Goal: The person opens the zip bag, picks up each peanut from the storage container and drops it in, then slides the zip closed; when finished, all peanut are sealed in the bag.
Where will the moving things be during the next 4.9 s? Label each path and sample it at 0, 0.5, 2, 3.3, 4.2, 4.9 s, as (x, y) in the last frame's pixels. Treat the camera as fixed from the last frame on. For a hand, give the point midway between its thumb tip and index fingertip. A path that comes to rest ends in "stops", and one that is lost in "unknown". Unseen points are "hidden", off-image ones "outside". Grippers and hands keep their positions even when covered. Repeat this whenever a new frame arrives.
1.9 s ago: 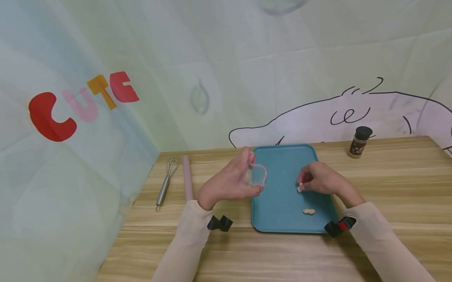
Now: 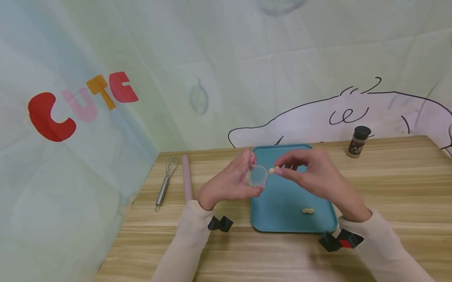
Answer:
peanut in shell: (308, 211) (308, 211) (308, 211) (305, 210) (283, 177) (269, 170)
right hand: (266, 169) (260, 173) (288, 201) (295, 210) (274, 177) (265, 171)

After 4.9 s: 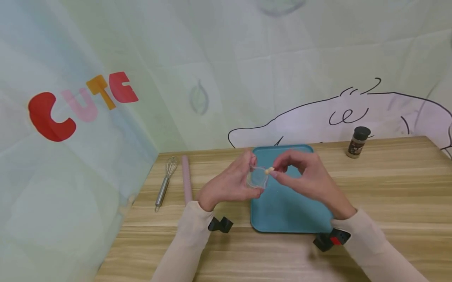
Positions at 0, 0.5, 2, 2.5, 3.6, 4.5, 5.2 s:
clear zip bag: (258, 178) (258, 178) (259, 171) (261, 176) (264, 183) (264, 184) (264, 187)
left hand: (249, 178) (249, 178) (250, 174) (252, 166) (258, 168) stops

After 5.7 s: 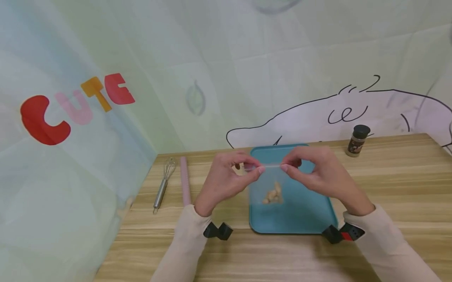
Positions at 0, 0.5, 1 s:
clear zip bag: (266, 185) (268, 178) (270, 174)
left hand: (253, 170) (244, 164) (243, 162)
right hand: (274, 169) (281, 164) (283, 159)

